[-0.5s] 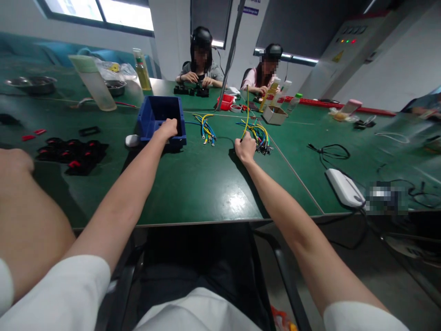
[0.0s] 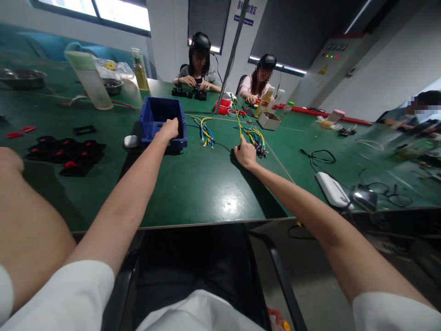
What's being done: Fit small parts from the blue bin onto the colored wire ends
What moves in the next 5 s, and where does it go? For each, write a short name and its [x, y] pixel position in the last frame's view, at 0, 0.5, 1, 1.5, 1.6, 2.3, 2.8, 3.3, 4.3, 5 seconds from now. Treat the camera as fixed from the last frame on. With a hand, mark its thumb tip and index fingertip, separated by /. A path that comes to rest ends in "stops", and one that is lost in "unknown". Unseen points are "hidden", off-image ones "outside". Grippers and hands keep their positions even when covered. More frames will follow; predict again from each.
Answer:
green-yellow wire: [238, 120] [253, 133] hidden hidden hidden hidden hidden hidden hidden hidden
green-yellow wire: hidden hidden hidden hidden hidden hidden [202, 125] [208, 127] [228, 125] [217, 123]
right hand: [239, 147]/[243, 135] [262, 149]/[264, 147] [260, 149]/[261, 146] [230, 140]/[233, 140] [219, 139]/[222, 139] [209, 135]/[211, 135] [215, 135]/[214, 135] [216, 131]/[217, 133] [228, 137]/[227, 136] [222, 138]/[221, 135]

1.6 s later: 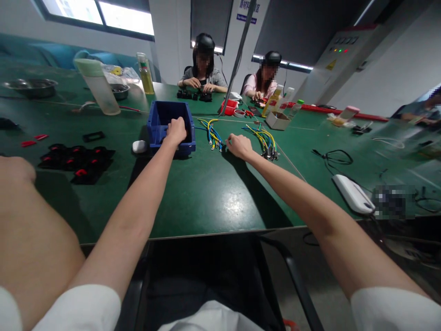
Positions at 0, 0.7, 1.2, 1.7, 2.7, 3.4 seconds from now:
green-yellow wire: hidden hidden [211, 128] [217, 130] [237, 127] [226, 125]
left hand: [185, 132]/[183, 124] [183, 132]/[183, 127] [183, 133]/[182, 129] [183, 138]/[181, 133] stops
right hand: [228, 142]/[231, 141] [218, 138]/[220, 138] [224, 137]/[222, 137] [225, 134]/[226, 136] [237, 140]/[236, 139] [231, 141]/[229, 138]

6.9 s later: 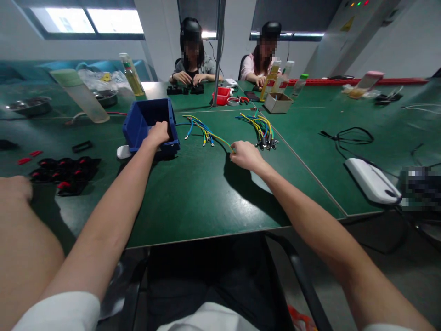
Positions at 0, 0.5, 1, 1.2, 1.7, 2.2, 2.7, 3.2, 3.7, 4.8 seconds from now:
green-yellow wire: [210, 133] [225, 122] [242, 110] [233, 115] [237, 119] [259, 124] [252, 118] [252, 120] [249, 116] [256, 118]
small black sleeve: hidden hidden [171, 107] [206, 140] [209, 153] [212, 157] [213, 156] [216, 155] [213, 153] [211, 158]

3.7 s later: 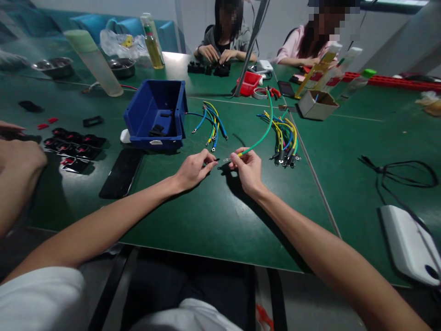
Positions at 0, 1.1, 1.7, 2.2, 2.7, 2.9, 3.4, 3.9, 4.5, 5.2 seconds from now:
green-yellow wire: [269, 126] [277, 130] [276, 135] [278, 132] [278, 132] [276, 133] [277, 132] [275, 132] [273, 130] [272, 134]
left hand: [217, 163]/[214, 161] [215, 167]/[215, 164] [216, 167]/[214, 164] [216, 168]/[215, 167] [218, 171]/[215, 168] stops
right hand: [231, 153]/[237, 152] [228, 157]/[235, 156] [225, 161]/[235, 160] [226, 162]/[234, 162] [226, 162]/[234, 161] [226, 162]/[233, 161] [225, 163]/[233, 162] [224, 165]/[232, 162] stops

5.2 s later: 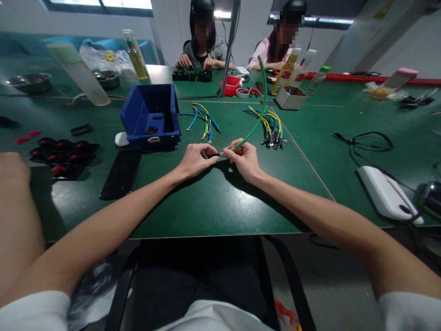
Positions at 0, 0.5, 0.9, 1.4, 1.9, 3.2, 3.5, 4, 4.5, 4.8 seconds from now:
green-yellow wire: [263, 113] [265, 113] [266, 112] [267, 115] [265, 118] [277, 122] [275, 122] stops
left hand: [220, 158]/[217, 157] [220, 158]/[217, 156] [221, 157]/[218, 155] [225, 159]/[218, 156] [221, 155]/[219, 151] stops
right hand: [222, 149]/[230, 148] [222, 149]/[231, 149] [224, 149]/[231, 149] [223, 152]/[230, 150] [228, 145]/[231, 147] [230, 144]/[239, 145] stops

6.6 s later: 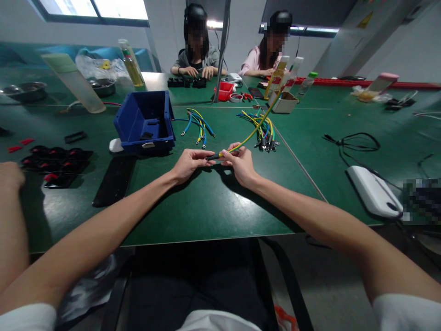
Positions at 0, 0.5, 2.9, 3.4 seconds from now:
green-yellow wire: [261, 122] [259, 120] [247, 119] [256, 123]
small black sleeve: [213, 157] [215, 157] [237, 155] hidden
left hand: [212, 164]/[215, 155] [214, 160]/[215, 156] [164, 126]/[164, 118] unknown
right hand: [222, 151]/[230, 150] [220, 151]/[228, 148] [239, 147]/[239, 142] [262, 135]/[266, 129]

